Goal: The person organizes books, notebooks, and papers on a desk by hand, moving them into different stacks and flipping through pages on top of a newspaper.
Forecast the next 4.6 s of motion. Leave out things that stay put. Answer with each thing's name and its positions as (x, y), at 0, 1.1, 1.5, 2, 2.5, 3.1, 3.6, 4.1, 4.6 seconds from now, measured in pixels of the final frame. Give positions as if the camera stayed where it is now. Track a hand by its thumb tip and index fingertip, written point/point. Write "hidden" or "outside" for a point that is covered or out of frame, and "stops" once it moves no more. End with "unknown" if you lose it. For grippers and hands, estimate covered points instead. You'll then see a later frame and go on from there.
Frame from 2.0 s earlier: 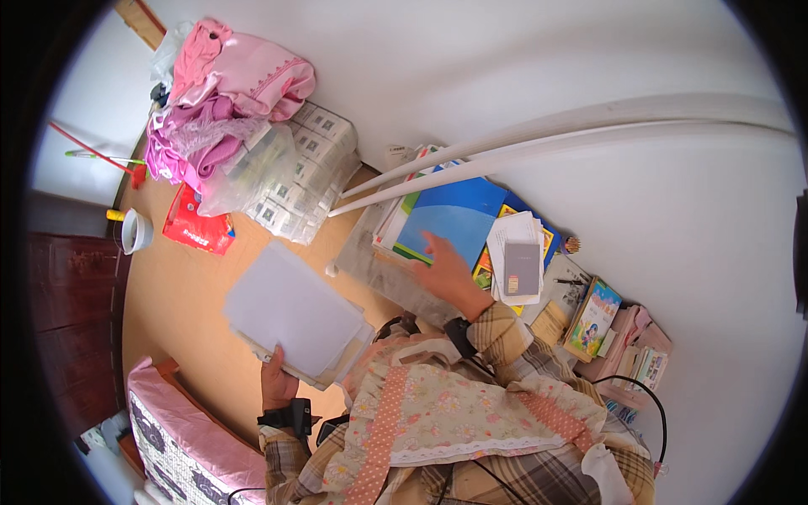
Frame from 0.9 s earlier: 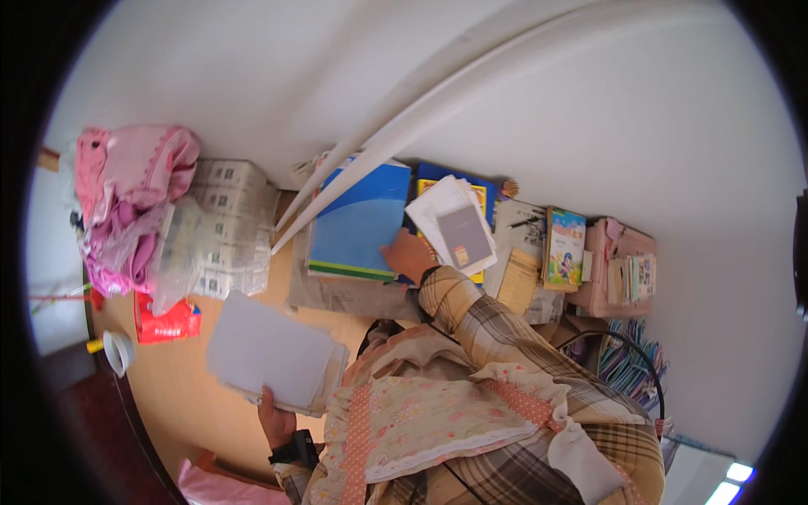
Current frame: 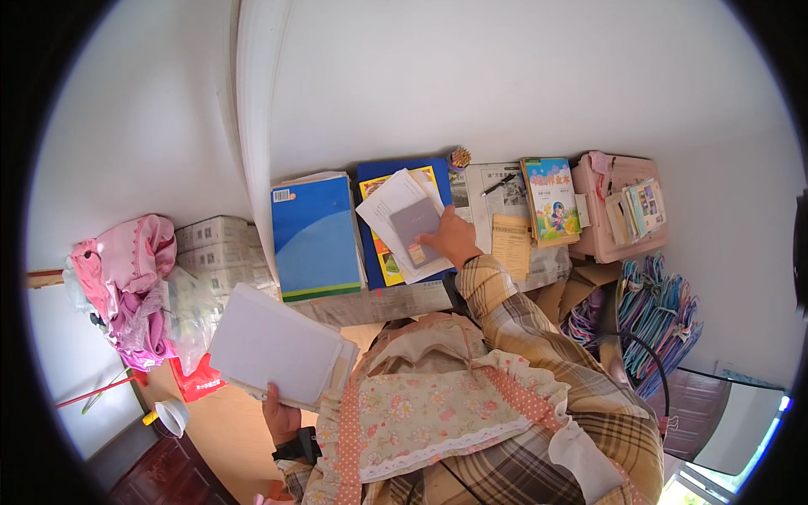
stack of white paper sheets: hidden (354, 279) (376, 275) (395, 284) (374, 293) (376, 290) (402, 214) (391, 213) (381, 230)
gray notebook with white papers: (409, 227) (518, 235) (464, 221) (451, 250) hidden hidden hidden hidden hidden
right hand: (418, 242)/(449, 212) (524, 248)/(519, 240) (464, 247)/(454, 232) (428, 292)/(415, 284) (416, 287)/(392, 295) (406, 312)/(399, 274) (424, 226)/(446, 197) (412, 236)/(439, 205) (503, 264)/(527, 259)

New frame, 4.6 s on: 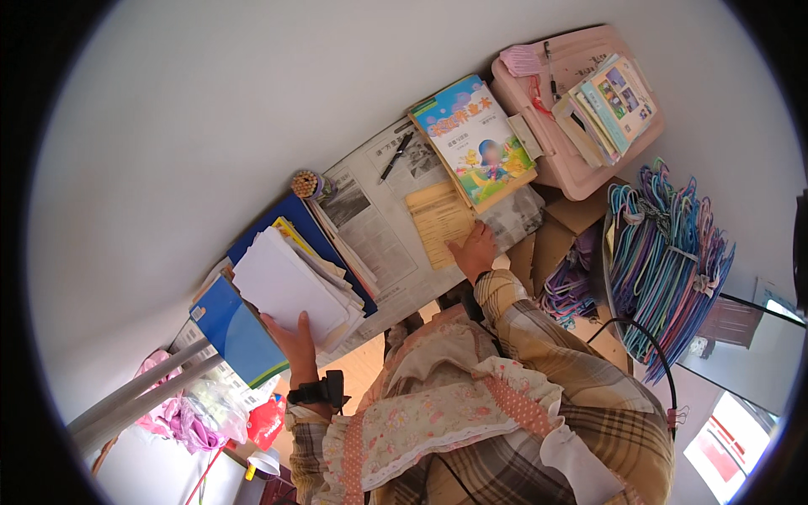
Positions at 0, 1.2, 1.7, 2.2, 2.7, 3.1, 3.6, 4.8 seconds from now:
stack of white paper sheets: (290, 288) (266, 290) (317, 284) (312, 296) (314, 300) (332, 326) (338, 329) (338, 330)
yellowish printed sheets: (441, 223) (299, 294) (276, 284) (279, 292) (283, 293) (292, 288) stops
left hand: (302, 314)/(263, 313) (284, 313)/(264, 306) (268, 308)/(261, 298) (274, 321)/(267, 318) (312, 336)/(316, 331) (290, 325)/(280, 314) (278, 312)/(272, 296) (296, 341)/(330, 324)
right hand: (449, 243)/(477, 224) (330, 291)/(315, 245) (307, 256)/(312, 230) (309, 274)/(311, 246) (328, 301)/(332, 279) (318, 250)/(324, 218) (314, 253)/(319, 220) (310, 258)/(318, 221)

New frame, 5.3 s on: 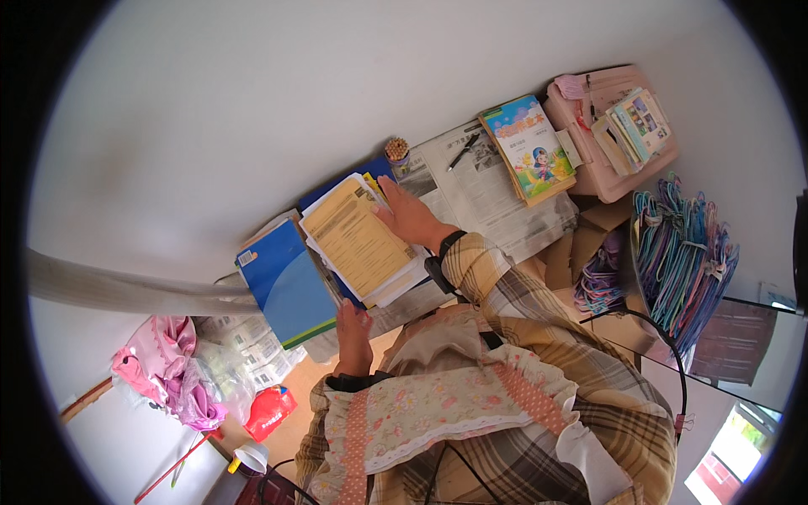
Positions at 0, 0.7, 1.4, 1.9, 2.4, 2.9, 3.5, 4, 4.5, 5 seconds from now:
stack of white paper sheets: (395, 285) (393, 285) (390, 296) (388, 294) (406, 281) (409, 271) stops
colorful cartoon workbook: (529, 146) (529, 146) (529, 146) (529, 146) (529, 146) (524, 147) (525, 141) (535, 168) (407, 247) (299, 287)
left hand: (342, 302)/(352, 298) (332, 260)/(336, 248) (332, 269)/(339, 255) (351, 295)/(387, 289) (349, 295)/(383, 287) (373, 288)/(402, 293) (390, 288)/(409, 294) (465, 267)/(468, 258) (391, 282)/(382, 256) (290, 300)/(285, 284)
right hand: (373, 211)/(382, 179) (361, 220)/(366, 187) (391, 248)/(403, 213) (392, 264)/(403, 229) (431, 241)/(445, 213) (532, 184)/(529, 194) (537, 173)/(536, 179) (545, 202)/(539, 203) (501, 265)/(469, 244) (348, 279)/(336, 271)

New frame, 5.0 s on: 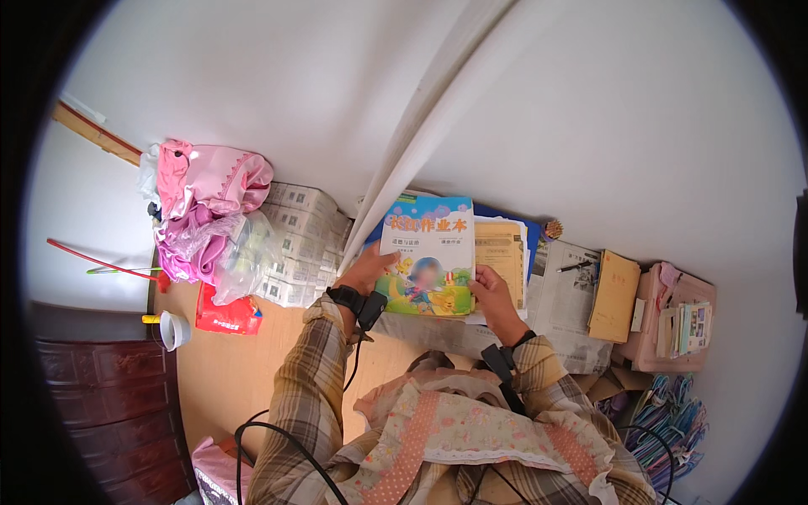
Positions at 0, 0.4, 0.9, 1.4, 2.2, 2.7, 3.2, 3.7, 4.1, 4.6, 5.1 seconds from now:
colorful cartoon workbook: (427, 255) (407, 254) (406, 251) stops
left hand: (399, 257)/(401, 243) (372, 269)/(368, 251) (367, 276)/(358, 258) (361, 276)/(356, 254) (345, 284)/(329, 266) (367, 293)/(360, 272) (433, 286)/(430, 264) (558, 316)/(557, 308) (576, 316)/(575, 313) (565, 305)/(566, 296) (547, 326)/(549, 318)
right hand: (468, 281)/(463, 269) (438, 286)/(435, 267) (437, 282)/(437, 261) (421, 290)/(444, 267) (528, 328)/(521, 322) (583, 322)/(576, 316) (589, 325)/(584, 323) (588, 335)/(582, 334) (573, 347)/(563, 358) (615, 338)/(615, 342) (595, 338)/(593, 340)

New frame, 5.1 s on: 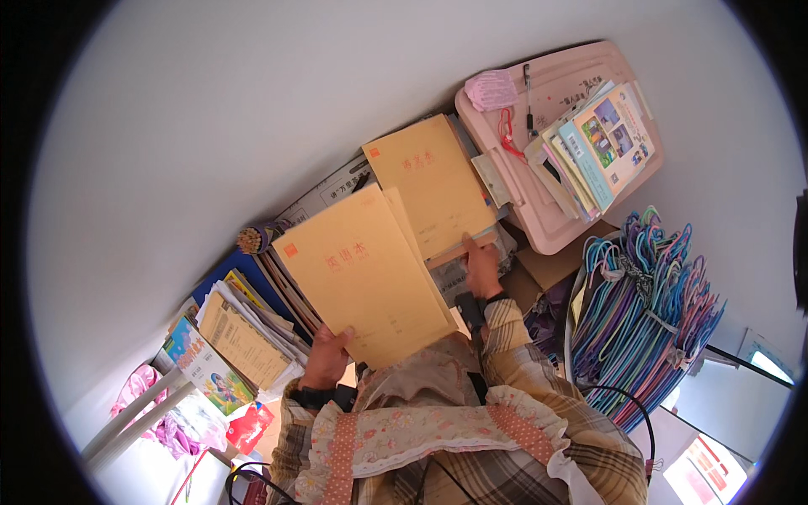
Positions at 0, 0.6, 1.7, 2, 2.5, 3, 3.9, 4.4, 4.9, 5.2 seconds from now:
tan exercise books with red title: (364, 278) (422, 224) (422, 205) (417, 208) (418, 283) (317, 403) (211, 366) (212, 359) (209, 365) (205, 366)
tan exercise book with red title: (429, 187) (247, 214) (290, 230) (266, 245) hidden hidden hidden hidden hidden hidden
left hand: (351, 330)/(352, 311) (414, 264)/(412, 238) (411, 240)/(394, 232) (402, 242)/(385, 228) (409, 341)/(396, 305) (324, 422)/(321, 391) (225, 389)/(206, 385) (225, 389)/(217, 378) (226, 409)/(245, 391) (230, 407)/(254, 392)
right hand: (466, 238)/(465, 240) (490, 252)/(480, 241) (464, 231)/(471, 217) (468, 231)/(464, 219) (476, 265)/(463, 249) (391, 392)/(380, 355) (230, 356)/(217, 332) (226, 370)/(229, 330) (238, 377)/(237, 340) (237, 391)/(233, 355)

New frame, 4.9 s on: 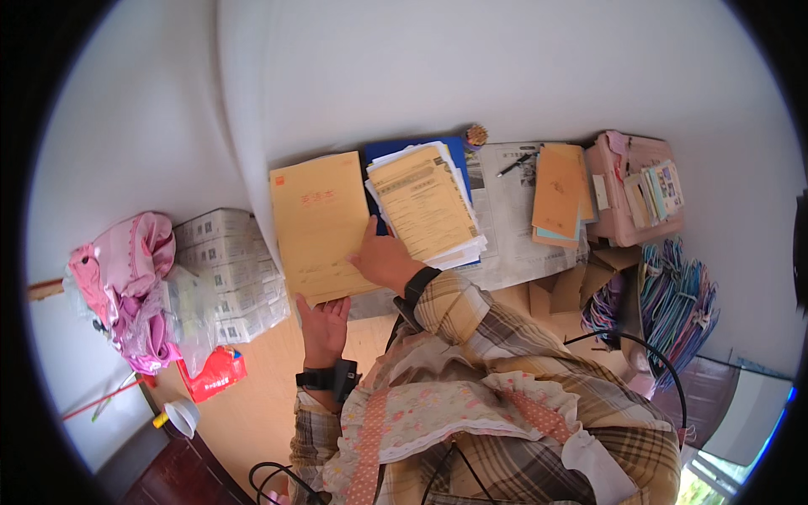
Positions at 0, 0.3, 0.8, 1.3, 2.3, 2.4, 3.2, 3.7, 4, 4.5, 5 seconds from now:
orange-brown and light blue notebooks: (558, 193) (558, 193) (562, 195) (546, 195) (546, 204) (548, 203) (558, 220) (416, 247) (335, 234) (326, 229) (321, 230)
left hand: (296, 295)/(328, 287) (298, 297)/(333, 295) (438, 316)/(442, 313) (525, 242)/(510, 229) (523, 223)/(516, 221) (523, 222)/(516, 221) (544, 241)/(540, 230) (380, 267)/(374, 245) (307, 263)/(291, 246) (313, 297)/(294, 294) (319, 298)/(300, 287)
right hand: (352, 256)/(376, 217) (356, 264)/(379, 222) (547, 238)/(553, 235) (557, 226)/(568, 231) (563, 230)/(561, 228) (563, 229)/(558, 227) (596, 223)/(597, 211) (452, 251)/(440, 225) (370, 234)/(367, 209) (360, 235)/(369, 204) (357, 238)/(368, 204)

